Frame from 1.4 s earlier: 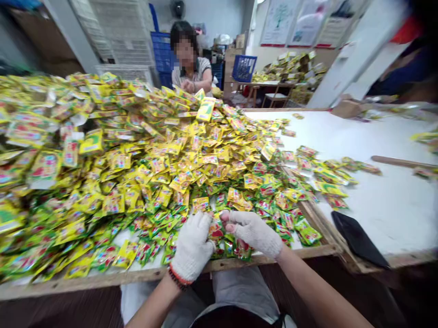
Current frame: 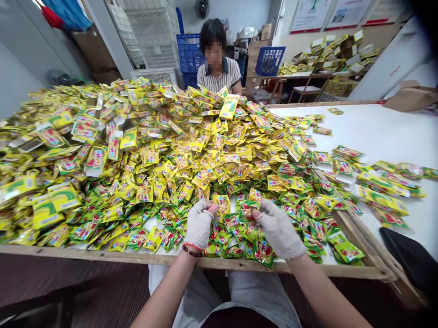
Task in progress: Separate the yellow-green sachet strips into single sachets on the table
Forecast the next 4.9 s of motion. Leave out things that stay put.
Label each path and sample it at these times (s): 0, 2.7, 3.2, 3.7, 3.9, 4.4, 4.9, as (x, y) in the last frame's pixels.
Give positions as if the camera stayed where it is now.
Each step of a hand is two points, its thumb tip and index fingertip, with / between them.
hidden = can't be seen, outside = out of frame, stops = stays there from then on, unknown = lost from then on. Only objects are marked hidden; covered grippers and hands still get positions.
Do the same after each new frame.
small yellow-green carton: hidden (280, 134) (225, 224) (224, 224) (228, 230) (231, 231) (235, 230)
bunch of yellow and green sachets: (251, 206) hidden hidden (248, 217) (247, 224) (244, 224) hidden
left hand: (217, 204)/(214, 209) (234, 208)/(230, 207) (240, 235)/(235, 221) (220, 236)/(222, 213) (223, 241)/(229, 217) (230, 247)/(232, 222) (230, 242)/(233, 216)
right hand: (251, 209)/(253, 210) (296, 144)/(295, 142) (242, 236)/(243, 237) (250, 214)/(248, 210) (246, 218)/(245, 214) (245, 220)/(243, 219) (247, 221)/(249, 225)

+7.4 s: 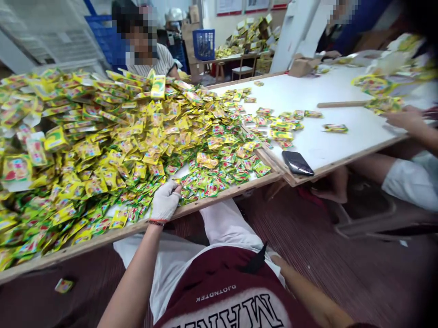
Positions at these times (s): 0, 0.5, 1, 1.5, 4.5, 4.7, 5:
left hand: (180, 187)/(180, 190) (237, 168)/(240, 155) (194, 173)/(197, 166) (183, 173)/(185, 159) (112, 119)/(97, 110) (117, 142)/(108, 127) (131, 165)/(126, 147)

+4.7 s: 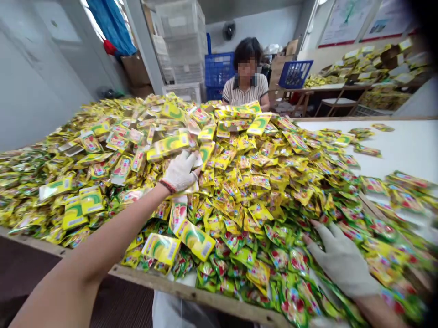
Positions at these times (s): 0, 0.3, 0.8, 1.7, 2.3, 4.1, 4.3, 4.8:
small yellow-green carton: (195, 240) (195, 240) (195, 240) (195, 240) (195, 240) (195, 240) (212, 279) outside
bunch of yellow and green sachets: hidden hidden hidden (283, 263) (286, 266) hidden (269, 259) outside
left hand: (200, 170)/(197, 153) (206, 209)/(210, 187) (227, 240)/(237, 227) (289, 264)/(278, 263) (227, 239)/(232, 239) (243, 267)/(244, 249) outside outside

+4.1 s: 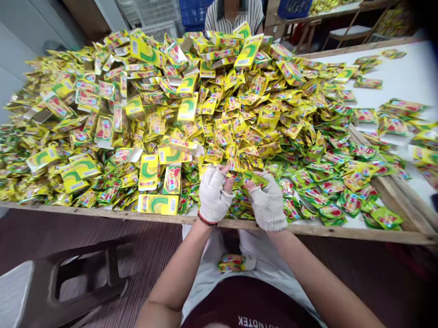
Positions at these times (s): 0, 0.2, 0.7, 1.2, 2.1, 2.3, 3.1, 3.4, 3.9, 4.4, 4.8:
small yellow-green carton: (233, 263) (240, 265) (252, 268) (247, 274) (247, 278) (252, 285) outside hidden hidden hidden hidden
bunch of yellow and green sachets: hidden (256, 181) (292, 244) (275, 257) (259, 261) hidden hidden hidden hidden hidden hidden
bunch of yellow and green sachets: hidden hidden hidden hidden hidden hidden hidden (269, 188) (250, 223) (257, 224) (250, 238)
left hand: (232, 188)/(233, 175) (253, 269)/(249, 256) (253, 280)/(252, 259) (243, 267)/(236, 250) (237, 267)/(238, 245) (245, 269)/(243, 243) (238, 217)/(249, 210) (247, 203)/(249, 200) (251, 224)/(249, 212) (187, 202)/(196, 178) (218, 248)/(232, 241)

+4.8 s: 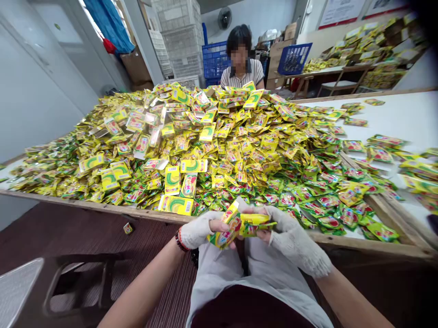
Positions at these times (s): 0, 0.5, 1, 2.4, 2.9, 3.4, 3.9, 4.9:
small yellow-green carton: (226, 226) (237, 217) (243, 229) (405, 128) hidden hidden hidden hidden
bunch of yellow and green sachets: hidden hidden hidden hidden hidden (248, 204) (262, 201) (263, 211)
left hand: (230, 227)/(240, 230) (229, 229)/(233, 203) (229, 236)/(244, 214) (225, 190)/(232, 184) (226, 184)/(224, 180) (252, 207)/(243, 201) (228, 194)/(226, 192) (185, 208)/(184, 197)
right hand: (256, 230)/(253, 217) (258, 218)/(256, 212) (261, 225)/(258, 218) (300, 186)/(298, 183) (250, 191)/(249, 194) (250, 198)/(250, 205) (260, 205)/(265, 202) (257, 213)/(254, 209)

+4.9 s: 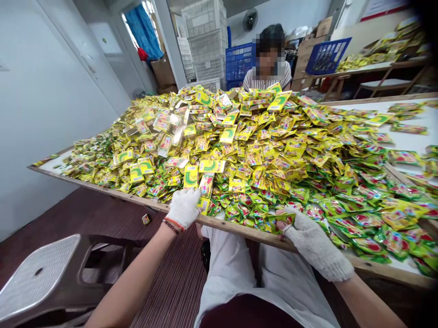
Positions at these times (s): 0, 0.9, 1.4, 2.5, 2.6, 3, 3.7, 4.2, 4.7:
small yellow-green carton: (198, 205) (256, 229) (259, 230) (268, 230) (268, 229) (273, 234) outside hidden hidden
bunch of yellow and green sachets: (285, 220) (276, 244) (283, 236) (278, 229) (278, 227) hidden hidden hidden hidden
left hand: (202, 206)/(202, 196) (257, 255)/(251, 233) (254, 236)/(255, 216) (257, 238)/(262, 216) (258, 238)/(262, 215) (267, 241)/(270, 216) (241, 194)/(245, 187) (241, 191)/(239, 187) (264, 210)/(259, 204)
right hand: (278, 221)/(275, 217) (292, 244)/(276, 239) (284, 230)/(282, 231) (281, 231)/(279, 233) (284, 230)/(279, 231) (283, 239)/(283, 251) (372, 197)/(354, 201) (283, 196)/(279, 197) (281, 207)/(277, 209)

